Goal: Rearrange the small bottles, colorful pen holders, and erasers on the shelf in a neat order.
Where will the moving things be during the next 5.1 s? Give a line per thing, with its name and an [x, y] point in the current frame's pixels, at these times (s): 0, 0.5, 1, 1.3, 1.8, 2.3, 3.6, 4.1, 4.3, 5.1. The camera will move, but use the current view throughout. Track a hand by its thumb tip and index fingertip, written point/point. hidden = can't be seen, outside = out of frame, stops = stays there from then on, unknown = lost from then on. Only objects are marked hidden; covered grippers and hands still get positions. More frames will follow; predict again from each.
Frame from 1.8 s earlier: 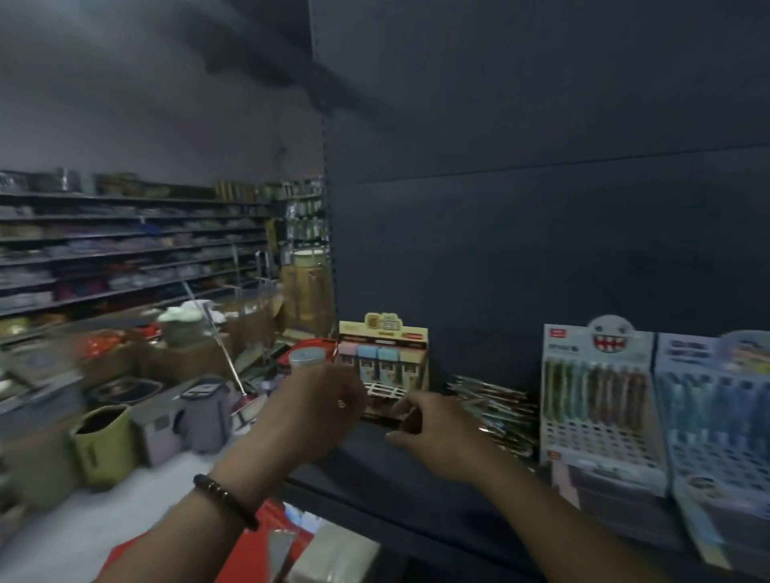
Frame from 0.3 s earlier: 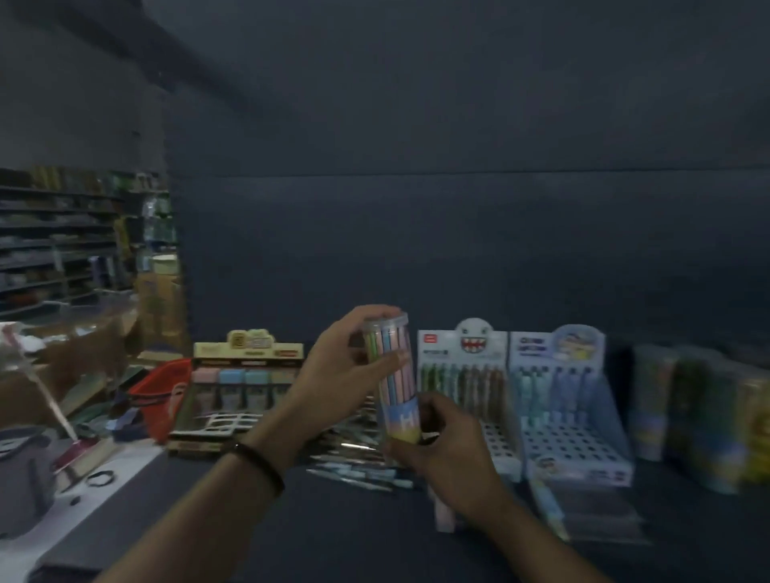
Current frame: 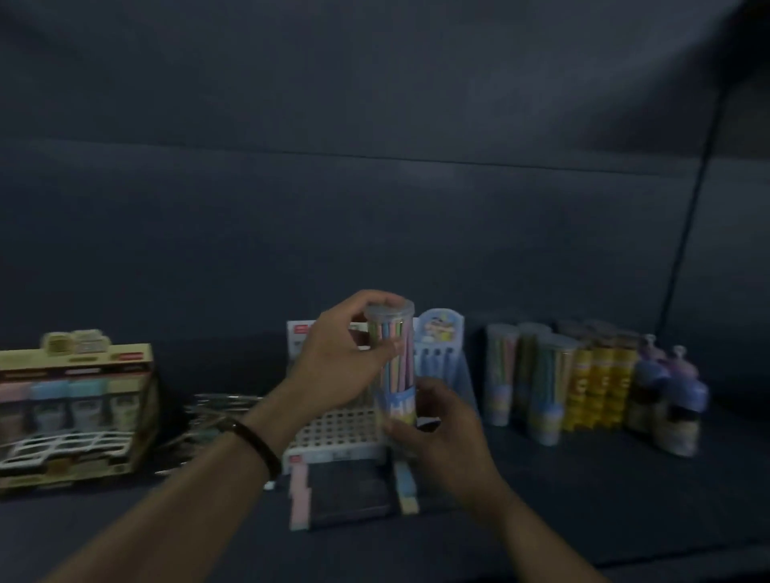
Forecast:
clear tube of colored pencils: [393, 370] [513, 380] [520, 386] [521, 383] [518, 389] stops
lead refill case with blue cap: [415, 480] [415, 480] [415, 480] [415, 480] [415, 480] [414, 478] [300, 428] [117, 421] [74, 385] [33, 401]
left hand: [399, 339]/[403, 306] [523, 356]/[524, 331] [535, 380]/[527, 342] [527, 378]/[525, 338] [409, 442]/[417, 427] [345, 520]/[347, 496] [278, 454]/[275, 440] [79, 454]/[86, 449] [61, 484]/[61, 438] [64, 493]/[66, 433]
right hand: [383, 417]/[402, 388] [506, 420]/[524, 410] [514, 432]/[529, 428] [519, 433]/[530, 433] [503, 439]/[506, 439] [431, 501]/[418, 479] [301, 403]/[323, 421] [123, 385]/[119, 378] [85, 352]/[80, 345] [53, 376]/[36, 374]

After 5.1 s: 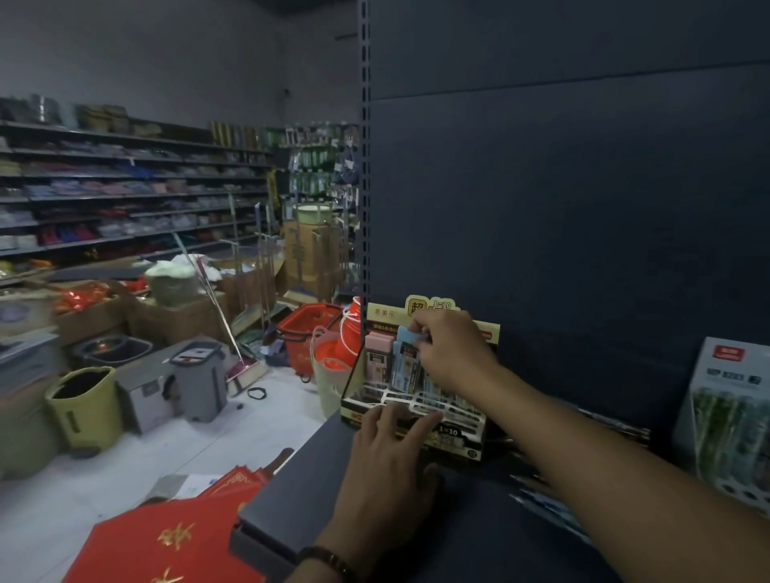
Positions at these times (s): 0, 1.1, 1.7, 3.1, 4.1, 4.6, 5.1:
lead refill case with pink cap: outside outside outside [751, 563] [453, 379] [382, 346] [378, 356]
left hand: [436, 462]/[438, 402] [431, 466]/[437, 405] outside/[687, 568] outside [414, 467]/[421, 413] [413, 468]/[408, 399] [415, 466]/[405, 400]
right hand: [423, 340]/[412, 334] [431, 352]/[431, 345] outside outside [473, 342]/[471, 333] [400, 324]/[387, 311] [391, 338]/[378, 329]

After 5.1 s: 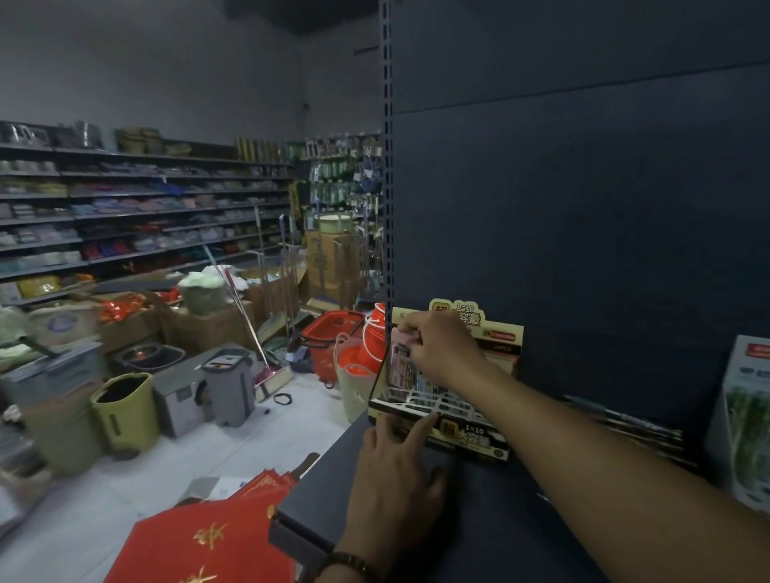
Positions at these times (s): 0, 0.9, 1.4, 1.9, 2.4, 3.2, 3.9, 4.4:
lead refill case with pink cap: outside outside outside outside outside outside outside [672, 509]
left hand: [442, 464]/[430, 400] [443, 462]/[430, 400] [443, 462]/[431, 400] [432, 480]/[424, 428] outside outside outside [743, 557]/outside
right hand: [415, 340]/[403, 332] [413, 348]/[408, 346] [412, 353]/[407, 349] [622, 440]/[607, 435] outside outside outside outside

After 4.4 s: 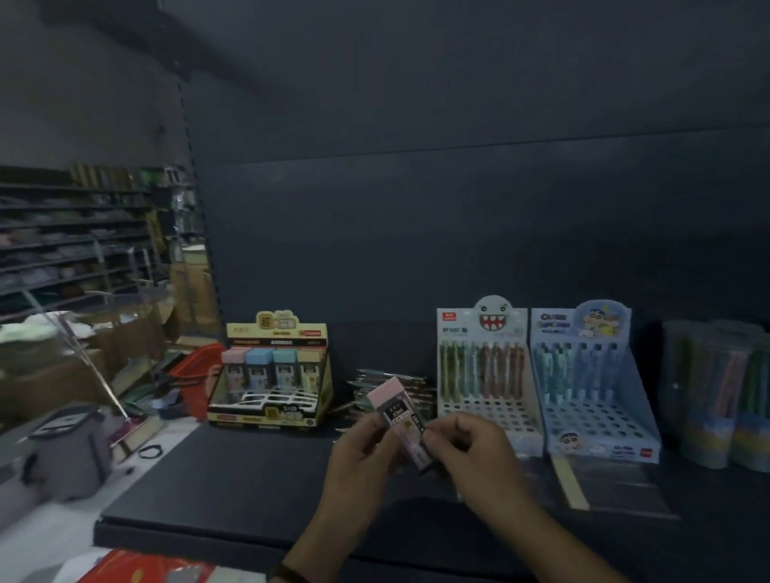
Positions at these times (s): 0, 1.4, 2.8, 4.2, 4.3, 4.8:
lead refill case with pink cap: [403, 423] [234, 372] stops
lead refill case with teal cap: hidden hidden hidden [496, 492] [495, 487] [477, 454]
left hand: [400, 428]/[410, 438] [262, 431]/[236, 388] [259, 436]/[247, 398] [488, 500]/[482, 486] [486, 488]/[481, 481] [456, 445]/[461, 457]
right hand: [427, 436]/[426, 441] [235, 348]/[238, 349] [274, 359]/[274, 352] [503, 498]/[515, 488] [505, 488]/[513, 487] [503, 458]/[501, 458]

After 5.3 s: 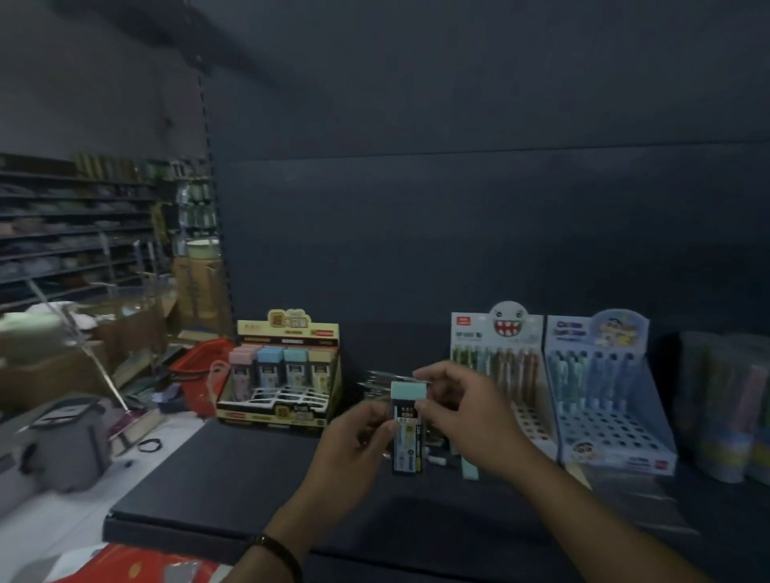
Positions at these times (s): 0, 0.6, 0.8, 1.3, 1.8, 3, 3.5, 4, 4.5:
lead refill case with teal cap: [408, 427] [312, 354] [301, 355] [302, 362] [293, 372] stops
lead refill case with teal cap: [476, 470] [476, 470] [476, 470] [476, 470] [476, 470] [476, 470] [498, 480] [499, 459] [412, 445]
left hand: [394, 418]/[403, 422] [315, 437]/[300, 386] [316, 441]/[301, 386] [311, 444]/[299, 386] [310, 445]/[299, 387] [496, 484]/[489, 454] [494, 491]/[483, 477] [489, 460]/[491, 461] [399, 419]/[409, 419]
right hand: [419, 402]/[416, 383] [321, 337]/[311, 325] [309, 340]/[302, 331] [309, 346]/[302, 340] [295, 358]/[289, 350] [534, 474]/[537, 465] [518, 488]/[519, 461] [523, 469]/[521, 473] [411, 412]/[404, 402]

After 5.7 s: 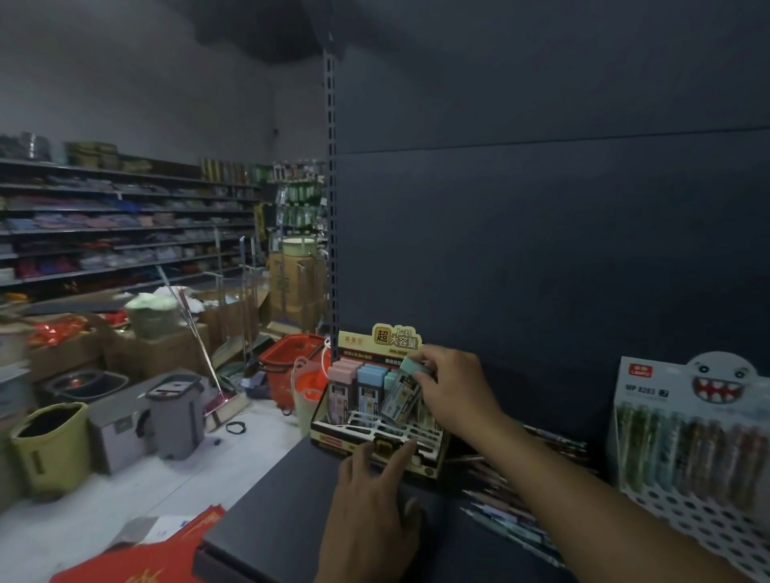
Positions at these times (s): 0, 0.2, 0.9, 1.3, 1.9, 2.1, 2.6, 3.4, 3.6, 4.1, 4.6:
lead refill case with teal cap: [404, 389] [406, 397] [394, 392] [392, 402] [397, 406] stops
left hand: [418, 495]/[413, 426] [419, 497]/[412, 426] [420, 499]/[415, 427] [417, 499]/[412, 428] [420, 443]/[399, 386] [425, 424]/[398, 373] [407, 434]/[397, 377] outside outside outside outside
right hand: [415, 368]/[407, 355] [420, 376]/[410, 364] [410, 372]/[395, 366] [393, 389]/[396, 390] [597, 509]/[598, 513] [685, 563]/[691, 579] outside outside outside outside outside

